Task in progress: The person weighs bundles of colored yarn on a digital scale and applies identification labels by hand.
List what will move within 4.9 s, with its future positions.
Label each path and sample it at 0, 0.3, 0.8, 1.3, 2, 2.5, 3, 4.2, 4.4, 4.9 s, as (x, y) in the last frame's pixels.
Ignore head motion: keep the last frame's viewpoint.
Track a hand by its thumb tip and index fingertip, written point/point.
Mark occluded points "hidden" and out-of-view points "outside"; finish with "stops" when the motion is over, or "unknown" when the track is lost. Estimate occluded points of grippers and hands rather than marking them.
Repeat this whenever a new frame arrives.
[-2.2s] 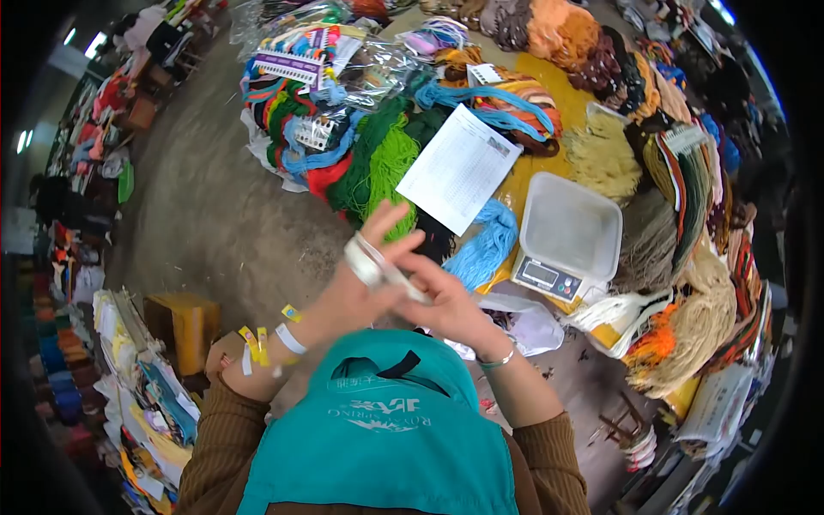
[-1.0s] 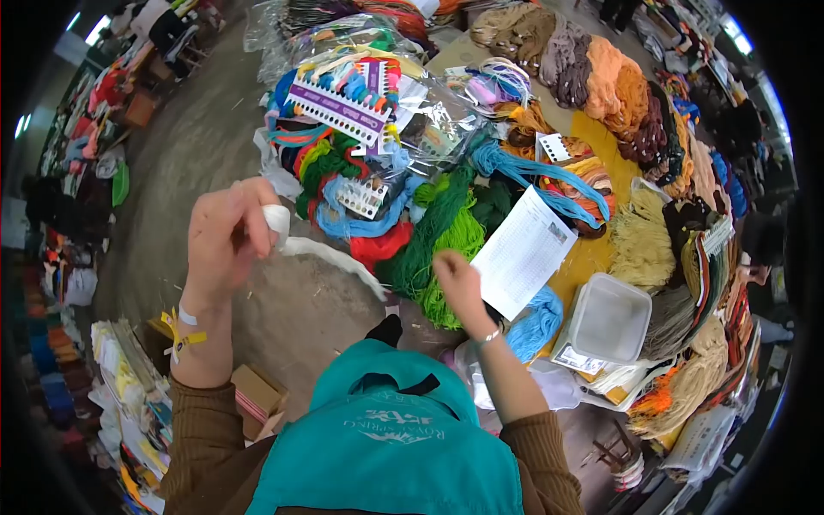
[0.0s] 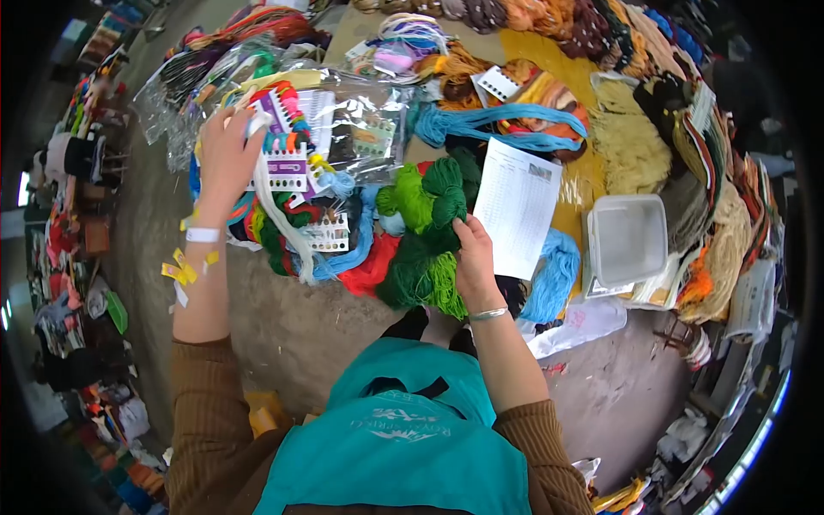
dark green yarn bundle: (442, 212) (455, 222) (473, 302) (495, 326) (513, 325) (507, 351) (508, 357) (493, 361) (494, 356) (481, 339)
left hand: (256, 133)/(252, 116) (433, 244)/(440, 211) (483, 331)/(491, 304) (514, 338)/(517, 325) (527, 383)/(537, 367) (525, 402)/(533, 396) (526, 395)/(541, 382) (511, 378)/(508, 379) (511, 371)/(510, 376) (481, 354)/(485, 365)
right hand: (456, 221)/(451, 214) (470, 247)/(463, 239) (500, 332)/(496, 328) (537, 340)/(531, 342) (547, 370)/(550, 356) (535, 384)/(536, 376) (536, 373)/(536, 358) (534, 377)/(530, 367) (537, 372)/(532, 366) (539, 364)/(534, 355)

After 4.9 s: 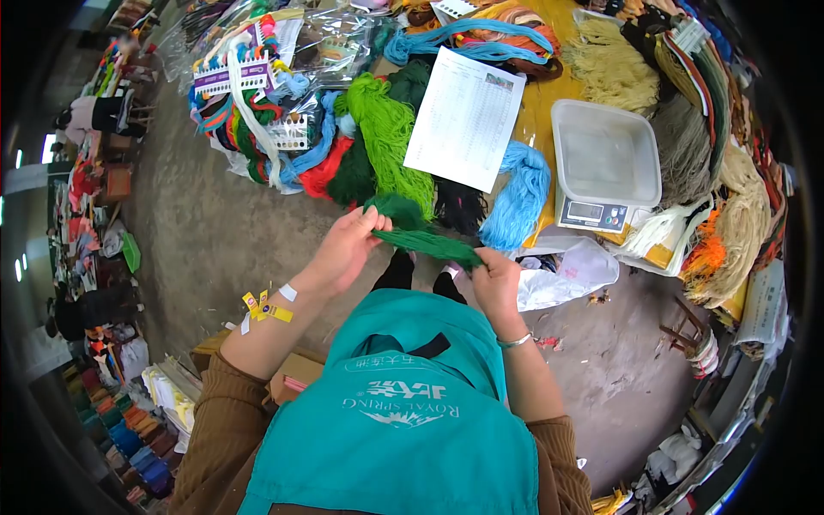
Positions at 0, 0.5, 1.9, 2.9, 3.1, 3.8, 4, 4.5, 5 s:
dark green yarn bundle: (418, 238) (402, 261) (350, 289) (396, 315) (399, 334) hidden hidden (716, 155) (609, 163)
thin dark green yarn bundle: hidden hidden hidden hidden hidden (239, 265) (278, 265) (347, 298) (347, 308)
left hand: (372, 207)/(379, 225) (398, 283)/(394, 288) (346, 317)/(369, 296) (219, 254)/(223, 268) (199, 252)/(204, 263) (207, 252)/(212, 264) (217, 253)/(222, 267) (279, 279)/(283, 297) (302, 296)/(307, 311)
right hand: (476, 268)/(469, 255) (411, 274)/(391, 229) (378, 318)/(367, 306) (623, 361)/(617, 367) (662, 374)/(658, 376) unknown

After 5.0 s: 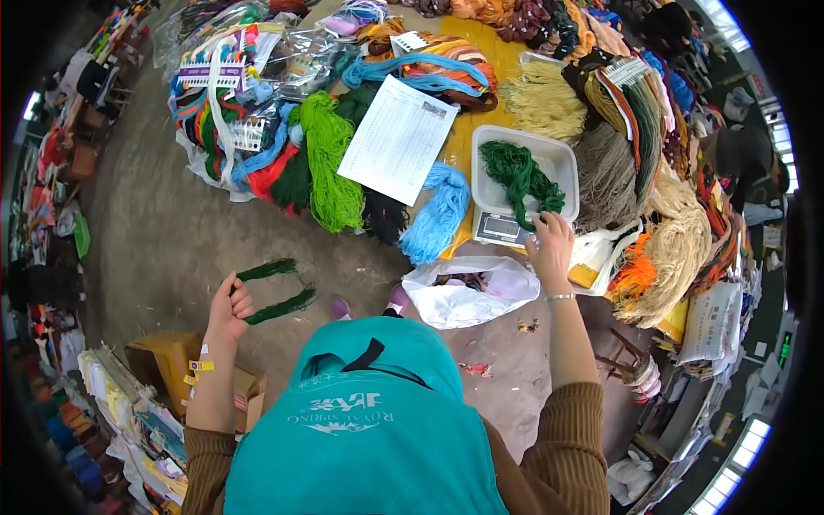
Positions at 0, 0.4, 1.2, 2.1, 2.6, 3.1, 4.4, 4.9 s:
dark green yarn bundle: (520, 178) (520, 178) (504, 204) (504, 201) (523, 189) (607, 177) (534, 173) (525, 183)
thin dark green yarn bundle: (270, 290) (287, 285) (443, 223) (475, 233) (444, 223) (305, 254) (252, 293) (272, 292)
left hand: (232, 272)/(235, 286) (251, 262)/(253, 276) (505, 226)/(502, 237) (488, 199)/(493, 210) (459, 181)/(468, 196) (222, 225)/(219, 242) (193, 296)/(198, 304) (230, 277)/(234, 287)
right hand: (532, 238)/(539, 223) (540, 237)/(547, 216) (518, 219)/(498, 209) (530, 221)/(522, 211) (579, 184)/(572, 190) (733, 140)/(725, 141) (589, 145)/(592, 147) (536, 239)/(538, 221)

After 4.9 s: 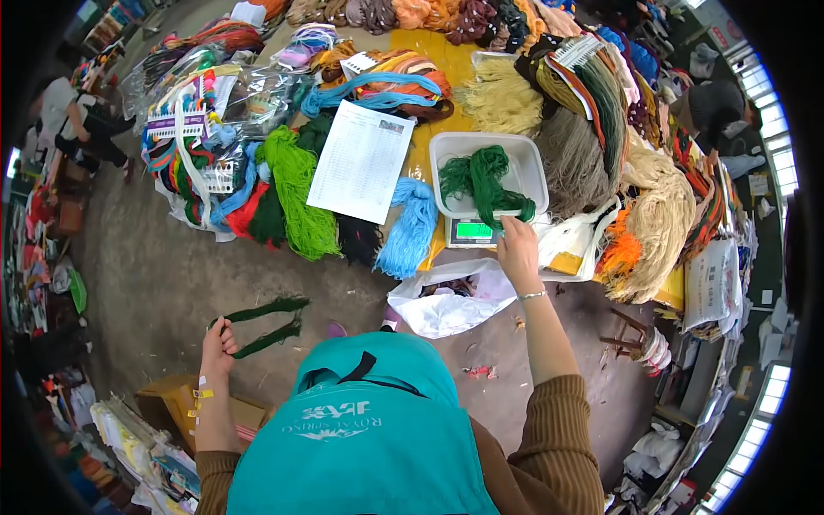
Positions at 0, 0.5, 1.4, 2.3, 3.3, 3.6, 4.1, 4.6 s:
dark green yarn bundle: (485, 183) (485, 183) (480, 209) (472, 210) (592, 179) (672, 105) (511, 160) (493, 182)
thin dark green yarn bundle: (261, 326) (274, 318) (381, 255) (407, 228) (212, 332) (188, 366) (249, 337) (251, 326)
left hand: (220, 317)/(225, 326) (235, 308)/(240, 317) (411, 250)/(426, 246) (442, 229)/(443, 230) (144, 365)/(149, 368) (152, 354)/(156, 353) (181, 349)/(184, 348) (200, 322)/(206, 324)
right hand: (505, 237)/(504, 219) (526, 253)/(532, 236) (490, 220)/(466, 222) (464, 232)/(456, 224) (720, 92)/(705, 70) unknown

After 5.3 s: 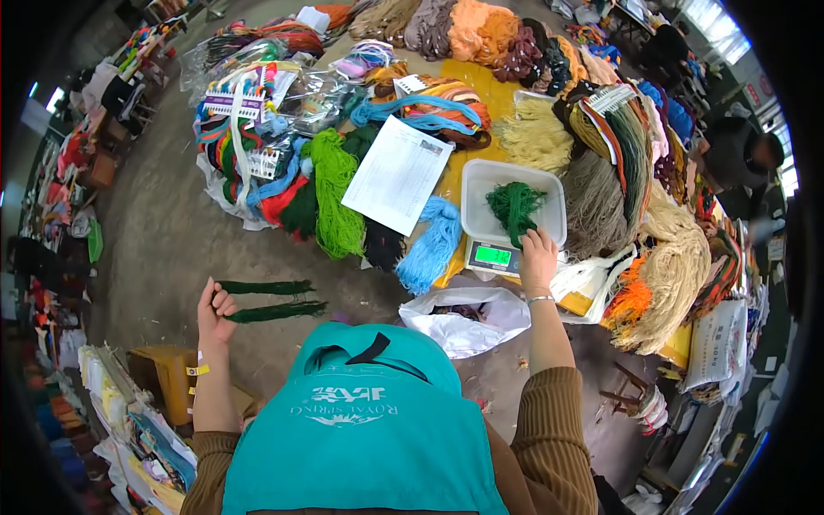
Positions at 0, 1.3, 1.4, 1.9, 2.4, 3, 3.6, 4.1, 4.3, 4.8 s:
dark green yarn bundle: (515, 209) (282, 278) (283, 289) (295, 300) (303, 307) (316, 321) (332, 337) (310, 284) (307, 280) (307, 278)
thin dark green yarn bundle: (266, 300) (300, 208) stops
white adhesive label: hidden hidden hidden (192, 319) (192, 319) (207, 316) (298, 265) (351, 310) (323, 317) (284, 303)
left hand: (208, 279)/(216, 284) (315, 293)/(309, 316) (323, 315)/(313, 331) (335, 345)/(320, 349) (354, 354)/(341, 354) (364, 352)/(354, 349) (345, 344)/(338, 348) (324, 296)/(341, 299) (321, 287)/(334, 289) (319, 278)/(330, 282)
right hand: (524, 250)/(526, 237) (320, 305)/(316, 281) (305, 299)/(296, 277) (217, 304)/(211, 291) (242, 300)/(234, 292) (229, 325)/(221, 315) (325, 266)/(324, 267) (372, 313)/(372, 317) (342, 322)/(347, 326) (279, 331)/(282, 321)

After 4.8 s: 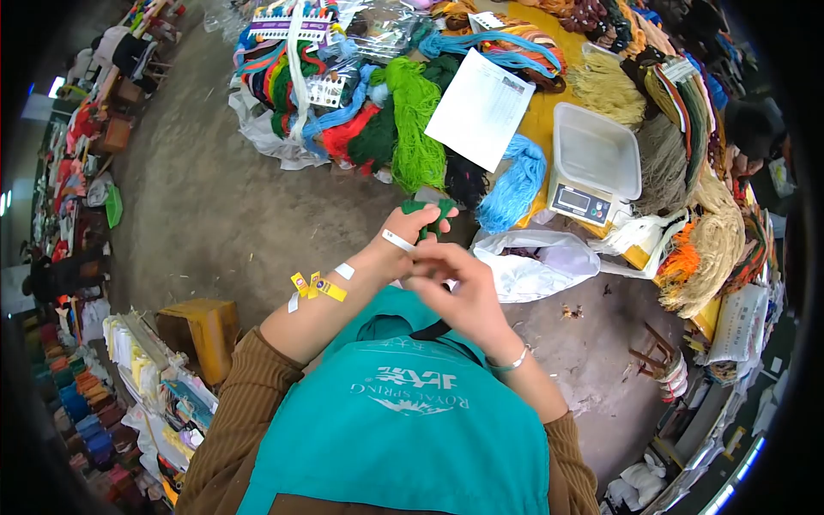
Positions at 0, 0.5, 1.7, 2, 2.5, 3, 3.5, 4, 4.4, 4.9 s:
dark green yarn bundle: (427, 210) (421, 229) (475, 245) (477, 235) (466, 230) (464, 228) (463, 229) (471, 271) (522, 249) (547, 255)
white adhesive label: (398, 241) (398, 248) (437, 274) (444, 271) (451, 268) (460, 268) (460, 269) (462, 261) (490, 266) (501, 270)
left hand: (439, 211)/(449, 215) (449, 225)/(453, 226) (466, 266)/(464, 269) (476, 258)/(476, 261) (477, 253)/(479, 260) (482, 248)/(487, 256) (479, 249)/(485, 260) (483, 256)/(485, 260) (513, 270)/(515, 267) (550, 273)/(547, 278)
right hand: (420, 275)/(424, 261) (433, 256)/(434, 243) (442, 280)/(447, 274) (447, 281)/(452, 275) (454, 278)/(459, 272) (462, 277)/(469, 270) (464, 276)/(469, 270) (463, 270)/(470, 264) (495, 264)/(505, 246) (549, 287)/(560, 260)

